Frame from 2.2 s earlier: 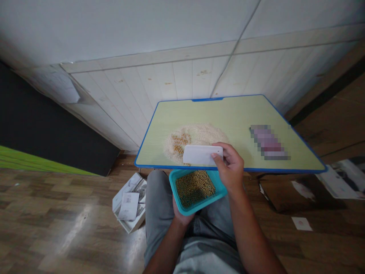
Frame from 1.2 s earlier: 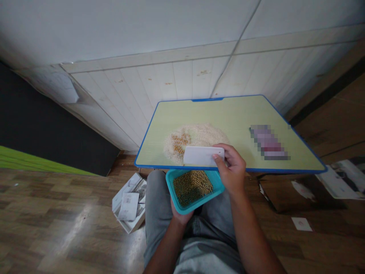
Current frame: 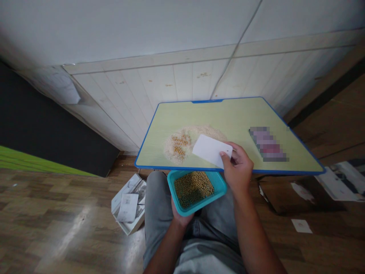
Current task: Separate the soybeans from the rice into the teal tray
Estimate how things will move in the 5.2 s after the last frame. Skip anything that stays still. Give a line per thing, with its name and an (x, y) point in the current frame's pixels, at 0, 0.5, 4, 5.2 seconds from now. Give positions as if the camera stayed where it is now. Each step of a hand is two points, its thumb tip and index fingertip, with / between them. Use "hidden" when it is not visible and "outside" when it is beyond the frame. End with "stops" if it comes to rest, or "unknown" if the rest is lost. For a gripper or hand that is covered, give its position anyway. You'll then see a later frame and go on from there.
white plastic scraper card: (212, 151) (217, 145) (204, 155) (198, 155)
left hand: (179, 188)/(185, 184) (181, 191)/(183, 186) (180, 181)/(189, 175) unknown
right hand: (220, 152)/(222, 145) (225, 147)/(228, 141) (213, 155)/(212, 149) (206, 156)/(206, 149)

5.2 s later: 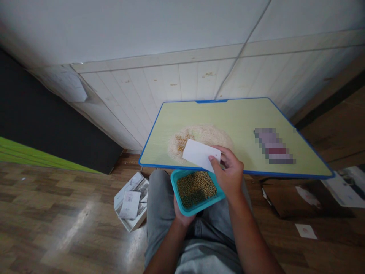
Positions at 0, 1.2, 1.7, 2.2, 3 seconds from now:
white plastic scraper card: (201, 155) (201, 132) (195, 130) (194, 136) (197, 142)
right hand: (210, 157)/(210, 149) (210, 130)/(206, 126) (203, 129)/(199, 127) (203, 132)/(199, 130) (204, 136)/(201, 134)

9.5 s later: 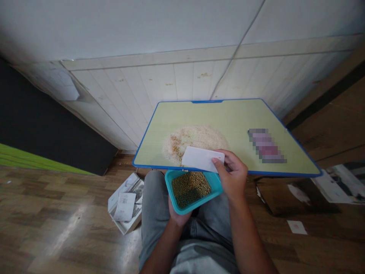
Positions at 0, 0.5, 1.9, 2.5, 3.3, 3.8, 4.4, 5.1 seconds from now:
white plastic scraper card: (203, 159) (201, 159) (218, 151) (214, 148) (213, 150) (211, 152) (204, 156) (203, 160)
right hand: (212, 158)/(212, 154) (210, 158)/(209, 154) (227, 151)/(229, 147) (221, 149)/(223, 143) (222, 150)/(223, 145) (219, 151)/(220, 147) (213, 155)/(213, 151) (212, 157)/(211, 154)

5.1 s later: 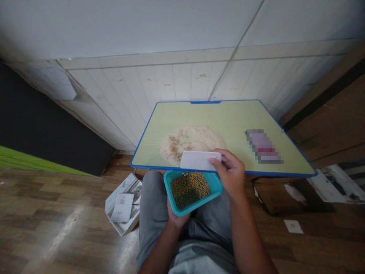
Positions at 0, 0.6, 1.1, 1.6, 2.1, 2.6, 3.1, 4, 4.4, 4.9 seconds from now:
white plastic scraper card: (201, 161) (204, 157) (214, 151) (205, 144) (203, 149) (207, 147) (202, 153) (199, 158) stops
right hand: (210, 158)/(209, 155) (212, 157)/(212, 152) (223, 151)/(225, 147) (212, 146)/(213, 142) (211, 148)/(211, 144) (215, 148)/(216, 144) (210, 153)/(210, 148) (207, 156)/(207, 153) stops

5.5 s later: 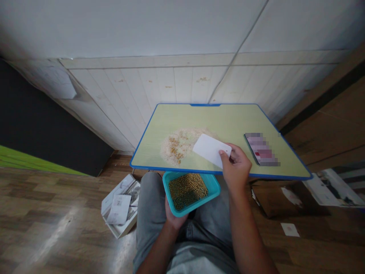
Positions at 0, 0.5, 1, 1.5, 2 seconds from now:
white plastic scraper card: (212, 151) (211, 147) (210, 149) (207, 153) (203, 156)
right hand: (220, 150)/(222, 146) (219, 147)/(219, 143) (218, 149)/(218, 145) (216, 152)/(216, 147) (212, 154)/(212, 150)

